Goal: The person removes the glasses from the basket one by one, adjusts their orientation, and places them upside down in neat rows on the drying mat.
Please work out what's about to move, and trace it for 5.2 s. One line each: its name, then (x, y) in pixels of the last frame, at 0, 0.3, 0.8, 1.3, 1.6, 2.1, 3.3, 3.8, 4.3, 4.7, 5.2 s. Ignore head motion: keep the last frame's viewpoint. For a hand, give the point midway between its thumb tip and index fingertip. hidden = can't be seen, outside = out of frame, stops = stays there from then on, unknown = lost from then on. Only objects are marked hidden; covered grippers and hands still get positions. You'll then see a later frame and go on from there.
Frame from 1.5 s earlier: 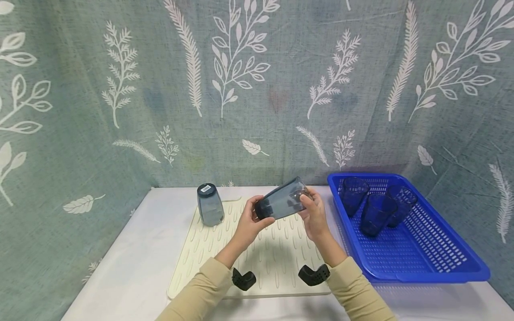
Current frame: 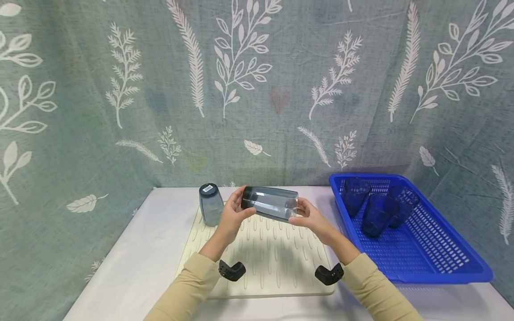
translucent blue-gray glass: (270, 202) (269, 204) (265, 205) (262, 204) (259, 204) (255, 202) (250, 198) (248, 197) (247, 199) (248, 200) (249, 204)
left hand: (243, 196) (241, 194) (239, 192) (237, 191) (235, 191) (233, 187) (237, 183) (236, 182) (238, 184) (240, 186) (241, 189)
right hand: (279, 208) (278, 213) (272, 215) (275, 213) (280, 209) (301, 197) (347, 195) (361, 196) (370, 198) (375, 199) (376, 201)

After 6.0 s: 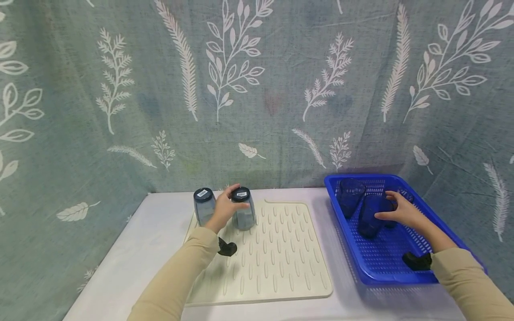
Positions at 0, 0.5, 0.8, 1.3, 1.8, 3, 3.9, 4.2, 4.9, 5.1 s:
translucent blue-gray glass: (373, 216) (373, 216) (373, 216) (375, 219) (374, 221) (376, 215) (368, 206) (364, 200) (337, 201) (332, 201)
left hand: (235, 193) (237, 194) (238, 194) (237, 194) (236, 193) (225, 192) (241, 183) (243, 184) (250, 192) (251, 197)
right hand: (370, 203) (368, 205) (368, 206) (367, 209) (367, 211) (371, 200) (369, 192) (368, 189) (344, 189) (339, 190)

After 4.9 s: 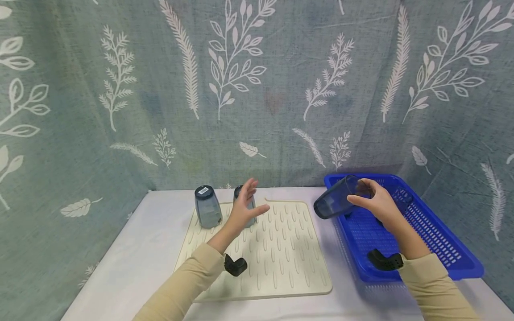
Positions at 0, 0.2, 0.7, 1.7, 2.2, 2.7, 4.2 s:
translucent blue-gray glass: (338, 198) (333, 198) (318, 204) (302, 212) (294, 215) (289, 216) (283, 210)
left hand: (251, 190) (252, 195) (253, 202) (260, 212) (262, 213) (263, 215) (261, 211)
right hand: (344, 187) (339, 188) (325, 194) (307, 203) (300, 206) (297, 208) (295, 205)

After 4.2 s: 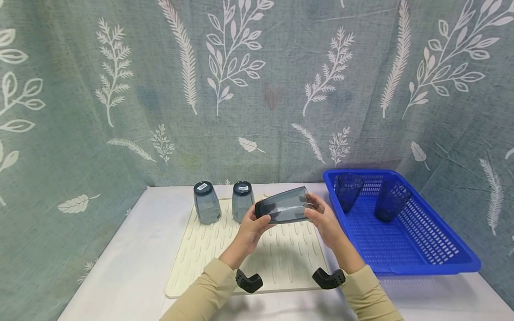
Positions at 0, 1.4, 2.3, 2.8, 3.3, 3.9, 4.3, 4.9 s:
translucent blue-gray glass: (283, 206) (272, 204) (271, 198) (271, 195) (277, 196) (279, 202) stops
left hand: (260, 207) (245, 189) (251, 183) (255, 179) (267, 181) (273, 186) stops
right hand: (294, 201) (295, 216) (323, 205) (341, 201) (364, 188) (383, 179) (390, 184) (391, 184)

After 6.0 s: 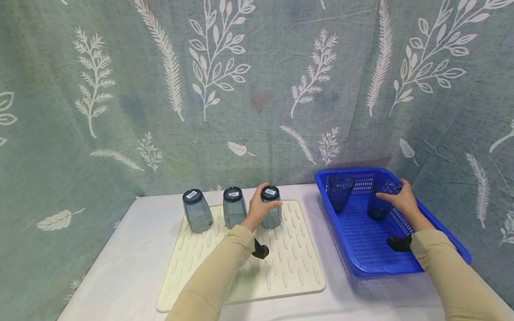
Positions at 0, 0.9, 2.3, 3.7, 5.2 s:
translucent blue-gray glass: (383, 199) (382, 200) (384, 196) (362, 190) (307, 208)
left hand: (266, 191) (265, 191) (261, 186) (250, 185) (255, 214)
right hand: (380, 185) (378, 188) (381, 180) (364, 175) (314, 196)

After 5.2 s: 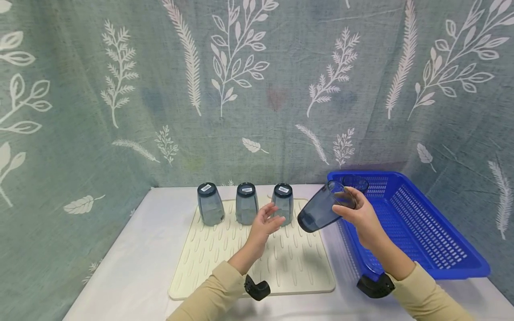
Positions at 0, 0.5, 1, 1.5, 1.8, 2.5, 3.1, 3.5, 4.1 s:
translucent blue-gray glass: (324, 207) (315, 208) (309, 207) (303, 208) (299, 208) (293, 206) (288, 207) (283, 208) (280, 210)
left hand: (269, 210) (273, 216) (274, 218) (277, 221) (276, 219) (272, 210) (261, 206) (257, 203) (253, 203)
right hand: (329, 196) (323, 199) (319, 200) (313, 201) (309, 202) (303, 201) (294, 208) (289, 212) (285, 216)

